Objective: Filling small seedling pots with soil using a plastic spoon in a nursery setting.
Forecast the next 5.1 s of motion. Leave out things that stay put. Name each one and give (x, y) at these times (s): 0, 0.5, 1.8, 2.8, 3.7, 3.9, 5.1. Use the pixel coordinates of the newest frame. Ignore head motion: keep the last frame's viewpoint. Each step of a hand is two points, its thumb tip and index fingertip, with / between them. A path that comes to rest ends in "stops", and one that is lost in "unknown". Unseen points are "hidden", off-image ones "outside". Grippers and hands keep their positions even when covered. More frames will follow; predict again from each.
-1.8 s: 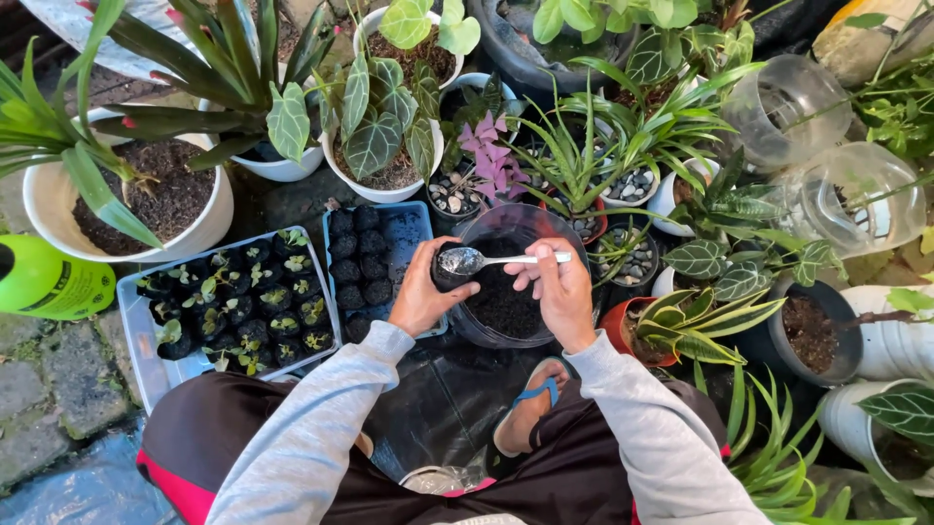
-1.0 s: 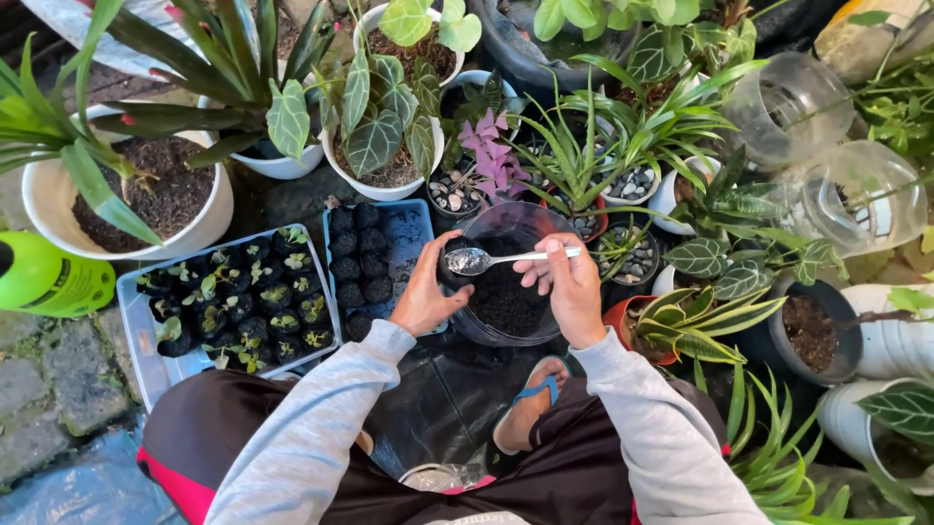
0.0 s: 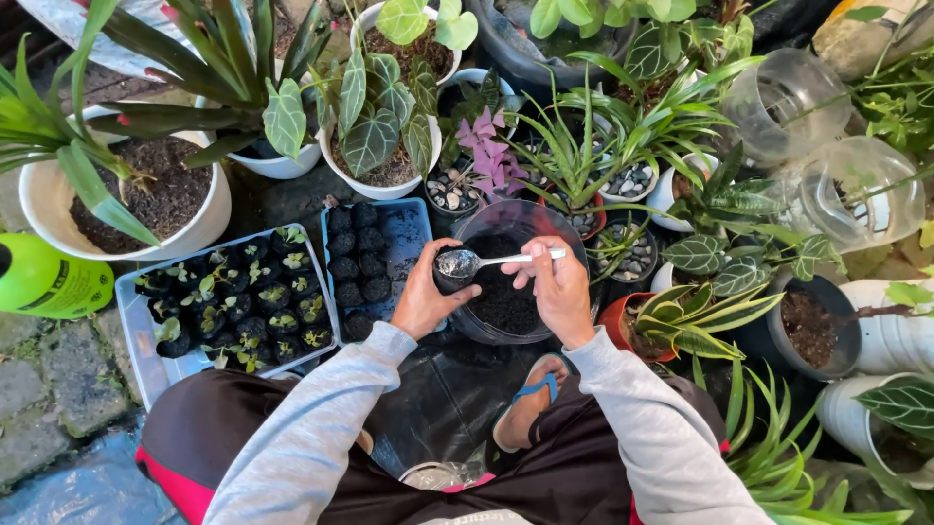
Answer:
spoon: (501, 260) (507, 261) (496, 260) (534, 241) hidden hidden (426, 313)
small black seedling pot: (452, 270) (447, 267) (448, 273) (406, 309) (393, 321) stops
left hand: (482, 291)/(458, 245) (478, 285)/(453, 239) (476, 295)/(450, 250) (406, 328)/(406, 293) (364, 322)/(366, 321) (368, 325)/(370, 315) (348, 359)/(348, 358)
right hand: (541, 243)/(526, 252) (555, 244)/(538, 251) (537, 244)/(520, 251) (584, 237)/(563, 238) (432, 338)/(428, 333) (427, 338)/(423, 332) (443, 331)/(437, 324)

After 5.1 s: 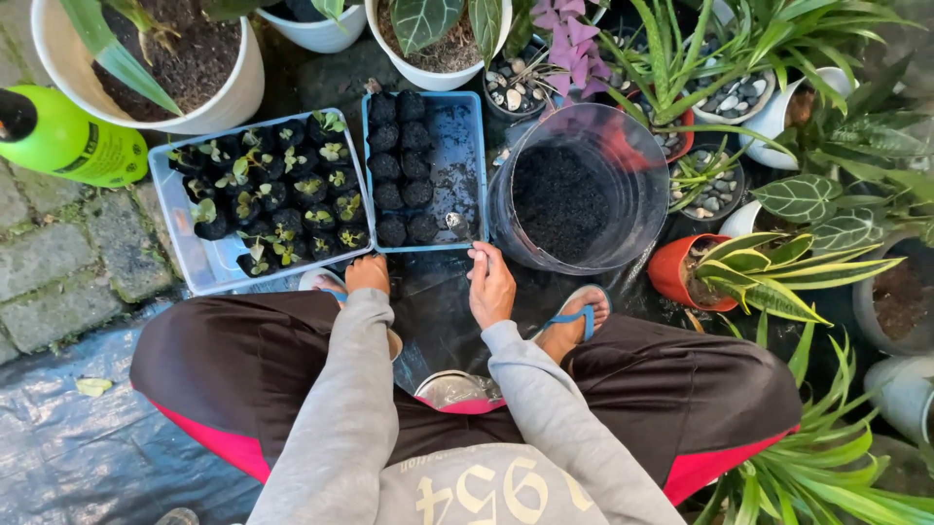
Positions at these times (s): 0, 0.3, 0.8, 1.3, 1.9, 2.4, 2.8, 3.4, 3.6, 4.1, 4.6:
spoon: (464, 233) (462, 232) (527, 175) (635, 103) (588, 127) (622, 116) (613, 129) (593, 129) (607, 128) (627, 118) (598, 127)
small black seedling pot: hidden hidden (442, 207) (496, 138) (533, 161) (541, 147) (545, 158) (545, 159) (551, 172) (587, 192) (569, 206)
left hand: (379, 268)/(379, 266) (391, 270)/(384, 267) (427, 214)/(438, 208) (467, 137)/(466, 94) (511, 167)/(511, 127) (505, 164)/(511, 133) (534, 184)/(521, 153) (514, 172)/(517, 156) (533, 191)/(545, 179) (573, 235)/(565, 196) (535, 170)/(545, 144)
right hand: (481, 256)/(474, 246) (483, 251)/(475, 241) (568, 207)/(552, 199) (636, 187)/(606, 179) (557, 196)/(563, 183) (588, 169)/(592, 159) (579, 181)/(583, 173) (545, 203)/(572, 173) (567, 197)/(581, 163) (590, 176)/(598, 163) (570, 188)/(575, 171)

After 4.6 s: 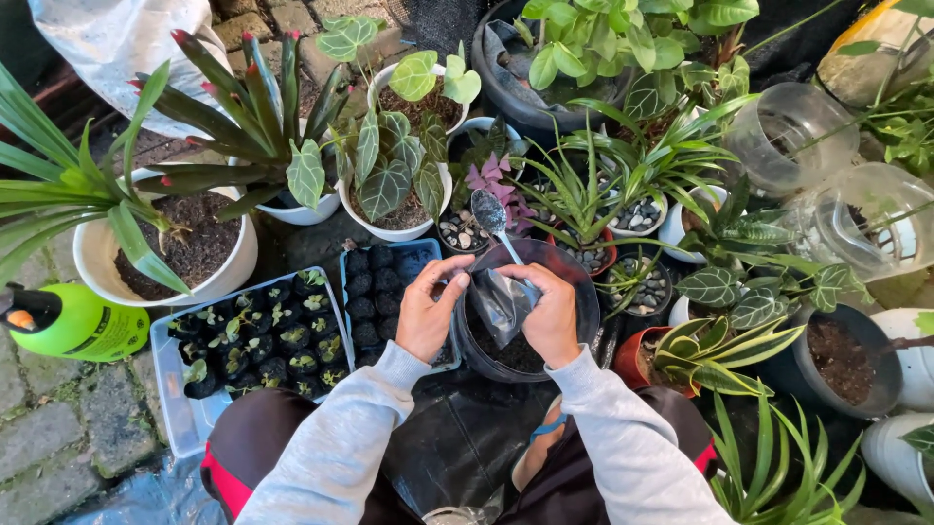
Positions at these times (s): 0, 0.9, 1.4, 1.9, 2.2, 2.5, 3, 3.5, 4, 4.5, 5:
spoon: (505, 242) (506, 236) (509, 240) (525, 255) (536, 266) (539, 254) (500, 275) (486, 274) (507, 266) (494, 285) (504, 275)
small black seedling pot: (498, 302) (507, 303) (503, 303) (437, 255) (443, 256) (445, 263) (441, 282) (445, 279) (472, 275) (462, 284) (461, 288)
left hand: (467, 278)/(472, 259) (479, 291)/(475, 283) (478, 290)/(474, 284) (408, 251)/(411, 257) (416, 256)/(415, 261) (421, 258)/(417, 265) (419, 268)/(426, 274) (419, 267)/(417, 251) (470, 301)/(464, 258) (475, 306)/(456, 257) (474, 310)/(461, 264)
right hand: (495, 288)/(495, 275) (488, 301)/(495, 272) (488, 308)/(498, 272) (548, 257)/(542, 249) (618, 256)/(586, 247) (615, 247)/(592, 246) (551, 250)/(527, 258) (526, 258)/(505, 264) (535, 257)/(523, 258) (523, 270)/(514, 275) (549, 252)/(535, 262)

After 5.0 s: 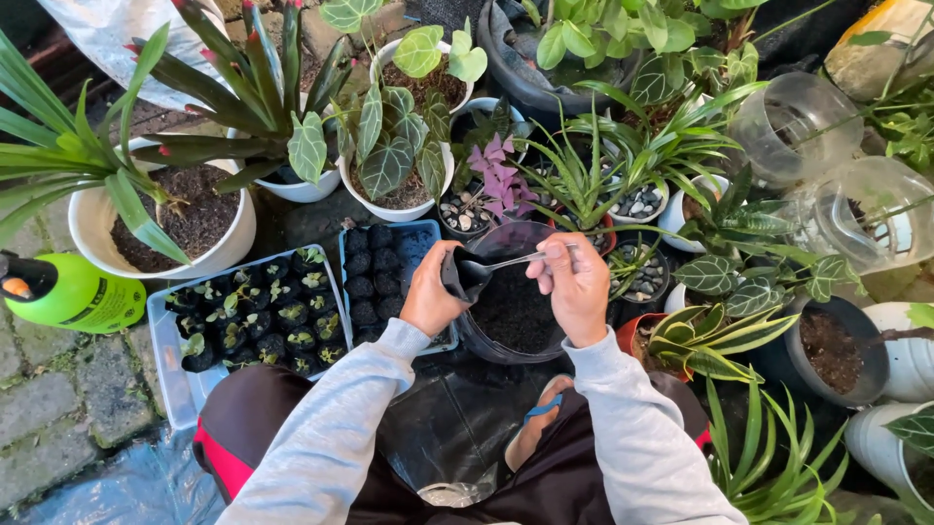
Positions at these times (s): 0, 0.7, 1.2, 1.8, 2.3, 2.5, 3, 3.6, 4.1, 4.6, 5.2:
spoon: (511, 261) hidden hidden (489, 304) (533, 272) (562, 266) (541, 275) (506, 292) hidden hidden (504, 295)
small black seedling pot: (466, 274) (444, 276) (446, 283) (450, 282) (466, 282) (476, 285) (483, 288) (480, 295) (473, 277) stops
left hand: (478, 296)/(465, 250) (456, 287)/(443, 257) (454, 297)/(446, 258) (461, 297)/(450, 258) (471, 306)/(461, 267) (478, 307)/(467, 269) (493, 316)/(480, 273) (503, 311)/(490, 271) (493, 295)/(472, 263) (489, 302)/(470, 272) (492, 308)/(469, 263)
right hand: (557, 240)/(543, 249) (514, 255)/(516, 259) (506, 275)/(504, 277) (501, 286)/(491, 297) (568, 251)/(550, 257) (622, 246)/(597, 249) (594, 251)/(570, 259) (532, 302)/(522, 300) (528, 254)/(527, 258) (479, 286)/(479, 281) (526, 269)/(514, 283)

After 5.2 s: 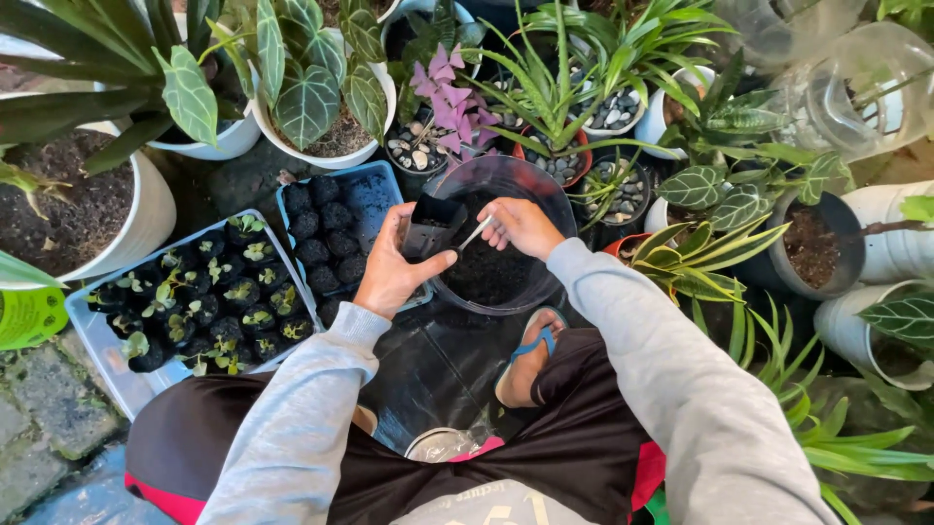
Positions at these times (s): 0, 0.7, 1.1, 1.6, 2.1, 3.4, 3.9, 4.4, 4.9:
spoon: (473, 235) (537, 187) (504, 203) (480, 225) (463, 249) hidden hidden (501, 213) (528, 196)
left hand: (459, 256)/(428, 207) (467, 260)/(441, 212) (469, 263)/(448, 212) (467, 260)/(443, 204) (386, 201)/(434, 204) (391, 214)/(416, 212) (394, 216)/(418, 215) (388, 210)/(412, 207) (420, 206)/(441, 209)
right hand: (494, 204)/(483, 220) (608, 152)/(576, 161) (555, 172)/(532, 180) (512, 235)/(496, 231) (498, 269)/(480, 263) (461, 233)/(462, 240) (461, 232)/(458, 248) (533, 184)/(513, 194) (600, 161)/(569, 169)

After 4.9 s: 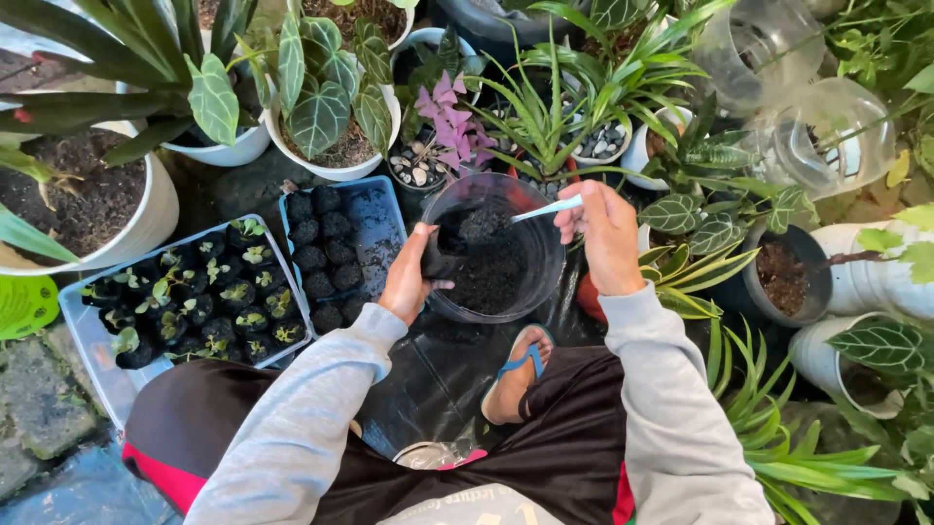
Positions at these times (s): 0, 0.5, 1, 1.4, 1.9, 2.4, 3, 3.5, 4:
spoon: (525, 216) (480, 233) (488, 237) (463, 257) (472, 235) (593, 220) (557, 220) (529, 220) (515, 242)
small black seedling pot: (441, 254) (444, 255) (441, 256) (438, 254) (438, 252) (434, 245) (437, 242) (460, 250) (447, 255)
left hand: (423, 221)/(441, 225) (418, 229)/(438, 232) (419, 226)/(431, 225) (415, 227)/(429, 222) (414, 226)/(436, 223) (407, 223)/(426, 220) (406, 229)/(435, 224) (462, 284)/(451, 223) (464, 277)/(452, 228)
right hand: (592, 186)/(564, 192) (508, 241)/(493, 240) (530, 247)/(508, 245) (500, 262)/(485, 266) (507, 254)/(492, 251) (581, 210)/(562, 214) (560, 255)/(556, 258) (569, 209)/(551, 211) (570, 234)/(548, 239)

